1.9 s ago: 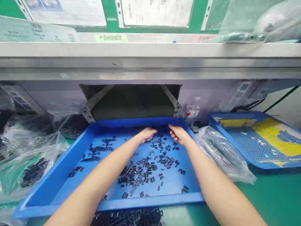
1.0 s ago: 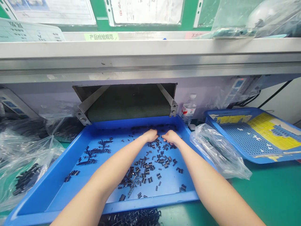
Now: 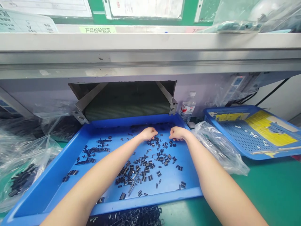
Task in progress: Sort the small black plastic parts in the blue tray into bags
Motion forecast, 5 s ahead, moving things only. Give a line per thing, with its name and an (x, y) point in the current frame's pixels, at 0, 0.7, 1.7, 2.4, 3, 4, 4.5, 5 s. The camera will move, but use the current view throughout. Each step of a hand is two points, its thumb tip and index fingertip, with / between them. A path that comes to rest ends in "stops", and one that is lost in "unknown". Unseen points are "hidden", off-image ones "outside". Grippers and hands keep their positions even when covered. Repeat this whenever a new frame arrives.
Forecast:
handful of small black plastic parts: (173, 133) (172, 131) (176, 143) (163, 133) (159, 139) (173, 123) (169, 133) hidden
small bunch of black plastic parts: hidden (148, 132) hidden hidden hidden hidden (156, 147) (151, 143)
left hand: (159, 132)/(157, 135) (154, 126)/(153, 131) (154, 143)/(152, 144) (145, 146)/(146, 144) (146, 145)/(144, 143) (158, 154)/(158, 155) (157, 145)/(155, 146) (157, 141)/(154, 142)
right hand: (168, 137)/(170, 139) (163, 127)/(168, 134) (169, 145)/(171, 146) (156, 137)/(158, 137) (155, 144)/(158, 145) (168, 114)/(169, 117) (164, 142)/(167, 140) (164, 157)/(168, 156)

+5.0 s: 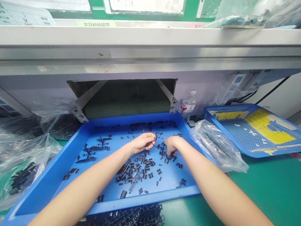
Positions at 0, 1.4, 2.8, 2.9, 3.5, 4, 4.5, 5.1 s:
handful of small black plastic parts: hidden (162, 126) (164, 133) (164, 135) (162, 139) (162, 135) stops
small bunch of black plastic parts: (151, 141) (149, 130) (151, 145) (150, 145) (145, 148) hidden hidden (150, 152)
left hand: (157, 139)/(154, 140) (153, 131)/(154, 129) (152, 149)/(153, 151) (153, 146)/(151, 148) (147, 153)/(144, 155) (149, 169)/(150, 164) (148, 165)/(148, 162) (150, 155)/(150, 159)
right hand: (164, 155)/(168, 154) (158, 117)/(160, 122) (161, 139)/(160, 138) (161, 140)/(161, 139) (159, 144)/(161, 144) (159, 140)/(160, 140) stops

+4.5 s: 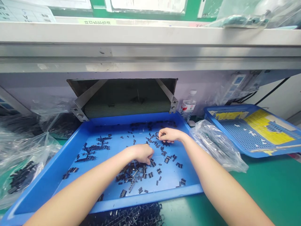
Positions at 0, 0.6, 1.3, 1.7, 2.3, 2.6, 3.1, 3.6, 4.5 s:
small bunch of black plastic parts: hidden (149, 151) hidden hidden (161, 150) (164, 155) hidden hidden hidden
left hand: (148, 164)/(148, 161) (150, 154)/(150, 159) (152, 163)/(148, 159) (156, 168)/(153, 165) (166, 153)/(160, 156) (166, 159)/(158, 158) (165, 169)/(161, 170) (160, 161)/(158, 163) (157, 167)/(157, 170)

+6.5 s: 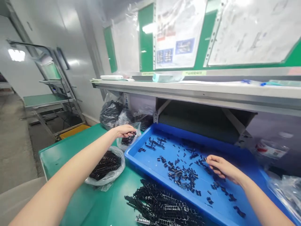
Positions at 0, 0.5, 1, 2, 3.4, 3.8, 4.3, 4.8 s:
handful of small black plastic parts: (214, 165) (153, 138) hidden hidden hidden hidden hidden hidden
small bunch of black plastic parts: (132, 133) (123, 135) hidden hidden hidden hidden hidden hidden
scoop of small black plastic clips: hidden hidden hidden hidden (190, 166) (190, 166) (191, 168) (201, 159)
left hand: (141, 130)/(134, 132) (130, 133)/(128, 133) unknown
right hand: (204, 160)/(211, 163) (147, 133)/(147, 135) (138, 125)/(138, 127) (208, 175)/(209, 180) (185, 178)/(183, 181) (209, 167)/(207, 169) (191, 183)/(188, 174) (197, 161)/(193, 160)

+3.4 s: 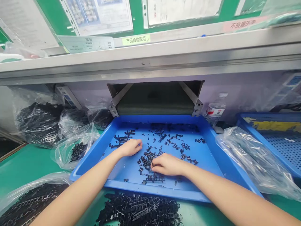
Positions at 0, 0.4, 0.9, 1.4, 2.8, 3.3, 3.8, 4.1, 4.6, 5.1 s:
scoop of small black plastic clips: (151, 159) (151, 159) (155, 159) (162, 148) (161, 153) (161, 155) (163, 154) (166, 154) (165, 151) (162, 158)
left hand: (141, 147)/(141, 150) (143, 171)/(146, 155) (152, 169)/(157, 158) (161, 142)/(164, 146) (158, 134)/(166, 145) (163, 142)/(164, 149) (165, 152)/(170, 152) (167, 151)/(173, 153) (155, 159)/(160, 154) (154, 161)/(158, 158)
right hand: (155, 169)/(154, 172) (176, 146)/(174, 148) (162, 169)/(159, 160) (164, 145)/(160, 145) (165, 138)/(157, 151) (164, 140)/(153, 159) (162, 140)/(157, 155) (163, 138)/(160, 149) (162, 158)/(166, 157) (162, 165)/(162, 161)

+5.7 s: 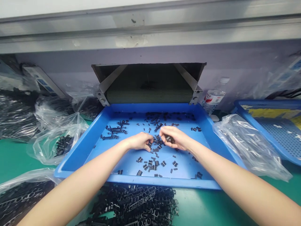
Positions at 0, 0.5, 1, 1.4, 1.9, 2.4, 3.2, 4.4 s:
scoop of small black plastic clips: (169, 139) (163, 141) (169, 136) (163, 142) (160, 146) (171, 131) (166, 139) (184, 124)
left hand: (149, 152)/(152, 146) (148, 143)/(152, 144) (151, 152)/(152, 147) (153, 150)/(153, 147) (154, 133)/(150, 135) (154, 129)/(150, 131) (140, 158)/(140, 153) (130, 124)/(129, 127)
right hand: (159, 129)/(161, 136) (161, 146)/(160, 143) (161, 128)/(165, 134) (162, 145)/(161, 146) (161, 149)/(158, 149) (168, 121)/(165, 128) (166, 141)/(164, 139) (176, 115)/(177, 118)

